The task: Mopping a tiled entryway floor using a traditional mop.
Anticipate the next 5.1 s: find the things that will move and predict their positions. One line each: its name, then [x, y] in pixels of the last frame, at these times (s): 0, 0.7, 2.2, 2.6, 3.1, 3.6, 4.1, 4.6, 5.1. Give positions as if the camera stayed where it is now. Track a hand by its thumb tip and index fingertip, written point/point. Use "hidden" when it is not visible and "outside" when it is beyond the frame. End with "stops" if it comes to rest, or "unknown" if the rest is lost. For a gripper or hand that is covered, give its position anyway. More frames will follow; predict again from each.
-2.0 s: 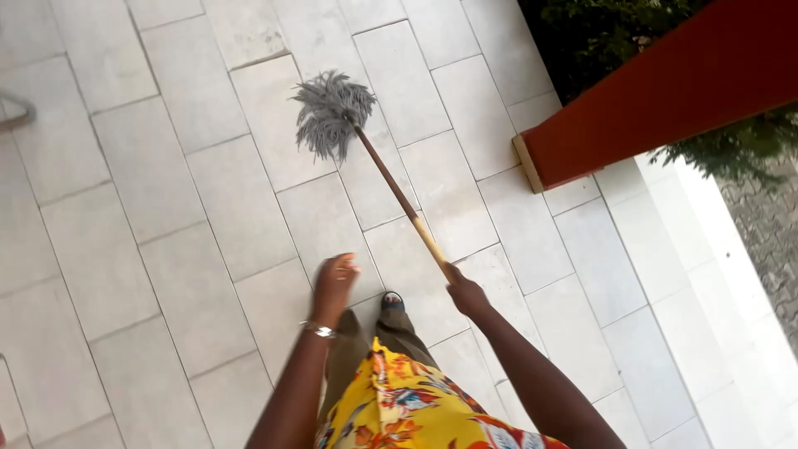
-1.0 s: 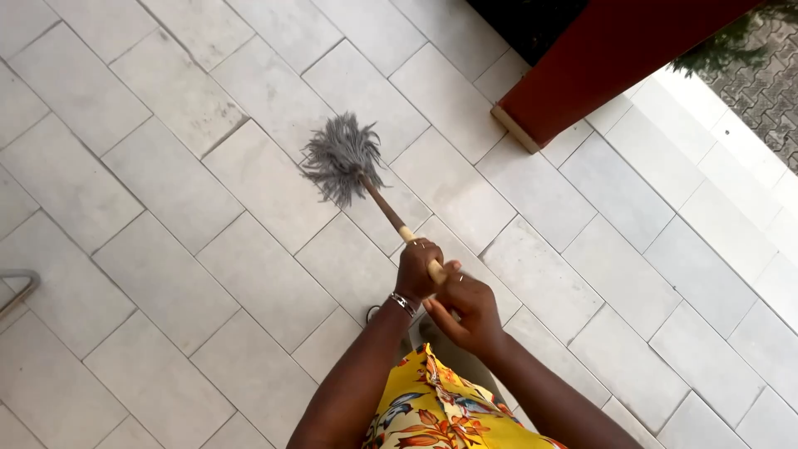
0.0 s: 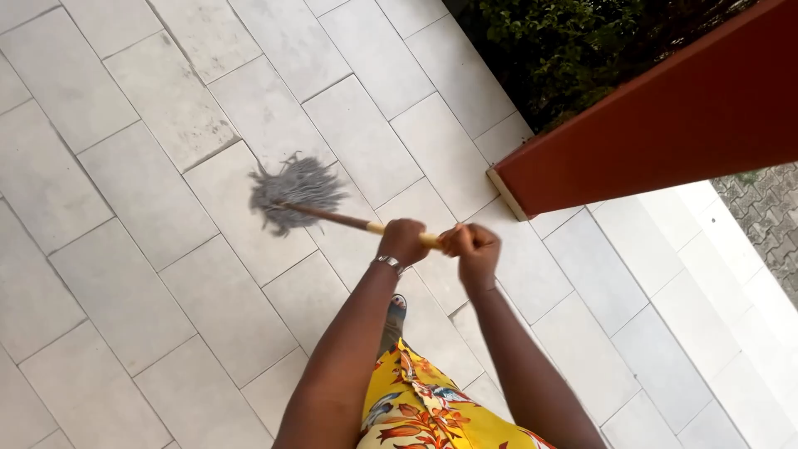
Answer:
grey string mop with wooden handle: [347, 221] [342, 130] outside outside outside outside outside outside outside
left hand: [426, 240]/[421, 241] [404, 166]/[395, 166] [393, 39]/[381, 37] outside outside outside outside outside outside
right hand: [460, 225]/[455, 245] [417, 164]/[424, 187] outside outside outside outside outside outside outside

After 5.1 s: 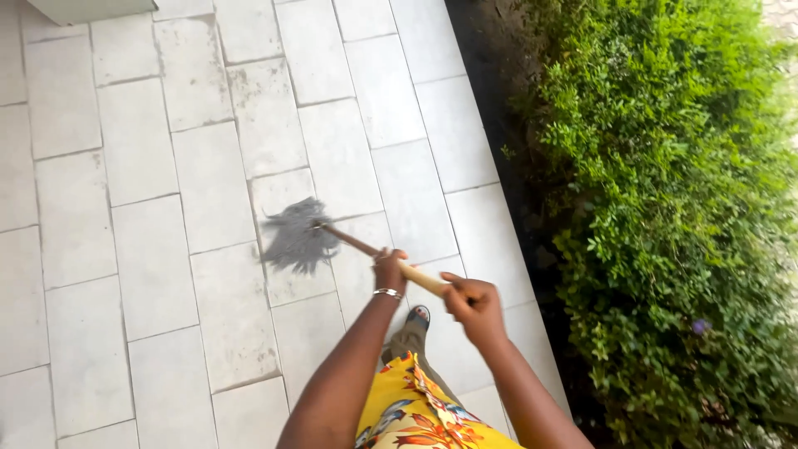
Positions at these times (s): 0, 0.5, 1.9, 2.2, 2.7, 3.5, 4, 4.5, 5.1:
grey string mop with wooden handle: [359, 244] [450, 172] [278, 13] outside outside outside outside outside outside
left hand: [417, 266]/[404, 256] [486, 229]/[472, 221] [333, 67]/[316, 77] outside outside outside outside outside outside
right hand: [447, 285]/[453, 310] [490, 240]/[505, 261] outside outside outside outside outside outside outside

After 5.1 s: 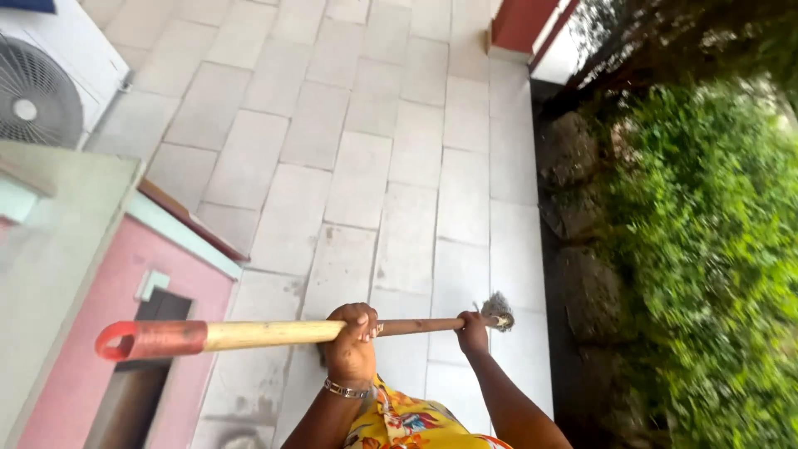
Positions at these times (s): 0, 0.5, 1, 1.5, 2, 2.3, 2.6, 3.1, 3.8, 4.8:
grey string mop with wooden handle: [405, 327] [374, 175] [358, 84] outside outside outside outside outside outside outside
left hand: [363, 318]/[356, 334] [325, 106]/[318, 121] [329, 5]/[327, 7] outside outside outside outside outside outside outside
right hand: [454, 325]/[458, 320] [420, 211]/[424, 210] [409, 129]/[406, 122] outside outside outside outside outside outside outside

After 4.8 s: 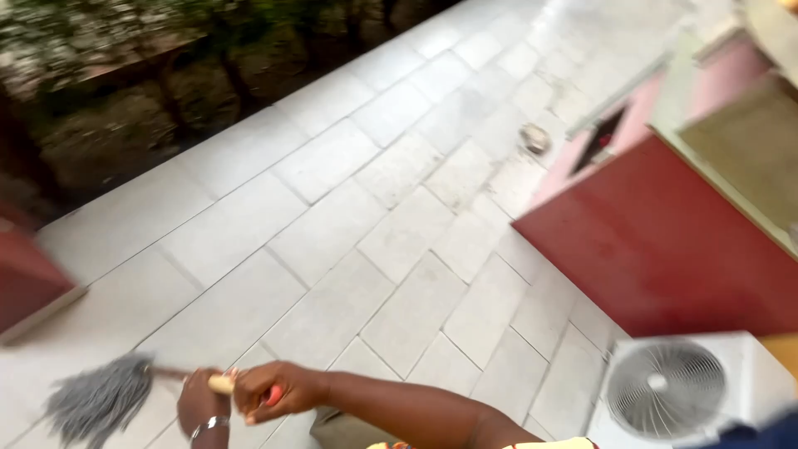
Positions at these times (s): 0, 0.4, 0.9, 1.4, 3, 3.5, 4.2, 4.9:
grey string mop with wooden handle: [178, 375] outside outside outside outside outside outside outside
left hand: [235, 369]/[220, 374] [168, 421]/[158, 436] [65, 446]/outside [35, 338]/[16, 348] unknown
right hand: [250, 421]/[261, 413] outside/[176, 431] outside outside outside outside outside outside

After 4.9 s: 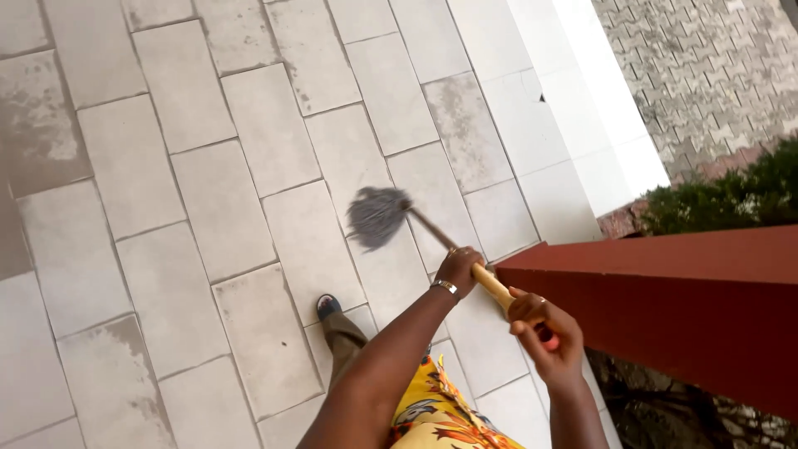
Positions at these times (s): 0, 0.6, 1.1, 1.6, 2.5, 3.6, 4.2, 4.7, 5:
grey string mop with wooden handle: [440, 236] [329, 222] [145, 316] [225, 400] outside outside outside outside outside
left hand: [481, 269]/[477, 266] [412, 248]/[404, 249] [253, 293]/[241, 302] [337, 398]/[331, 392] [86, 448]/outside outside outside outside outside
right hand: [516, 319]/[526, 327] [388, 293]/[403, 296] [235, 320]/[251, 321] outside outside outside outside outside outside

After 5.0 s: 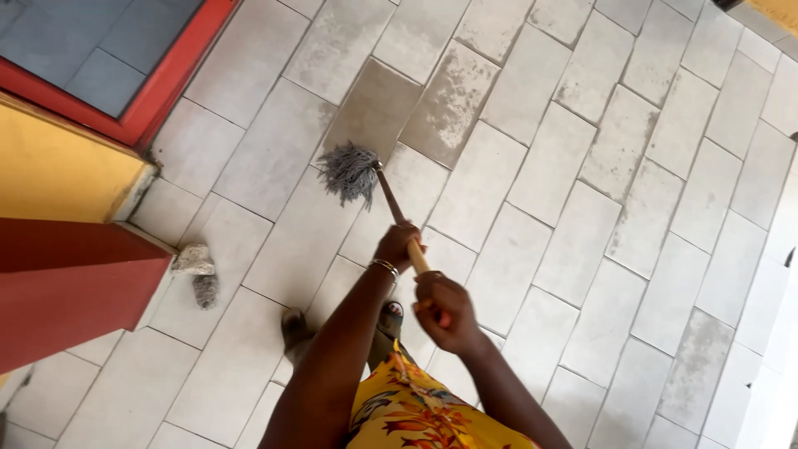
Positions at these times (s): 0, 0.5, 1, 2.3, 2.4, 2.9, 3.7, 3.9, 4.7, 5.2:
grey string mop with wooden handle: [394, 207] [330, 141] [292, 140] [345, 226] [332, 199] [231, 81] [371, 108] [351, 93] [367, 79] [487, 149]
left hand: [422, 246]/[415, 243] [382, 207]/[371, 207] [332, 216]/[321, 213] [344, 295]/[345, 293] [337, 276]/[337, 273] [256, 170]/[250, 158] [355, 192]/[355, 187] [349, 190]/[349, 180] [358, 162]/[356, 149] [447, 218]/[443, 206]
right hand: [415, 306]/[426, 309] [315, 208]/[323, 216] [245, 208]/[252, 220] [271, 331]/[267, 347] [276, 300]/[272, 319] [229, 152]/[232, 163] [264, 135]/[259, 146] [281, 127]/[278, 142] [314, 109]/[317, 127] [508, 192]/[493, 208]

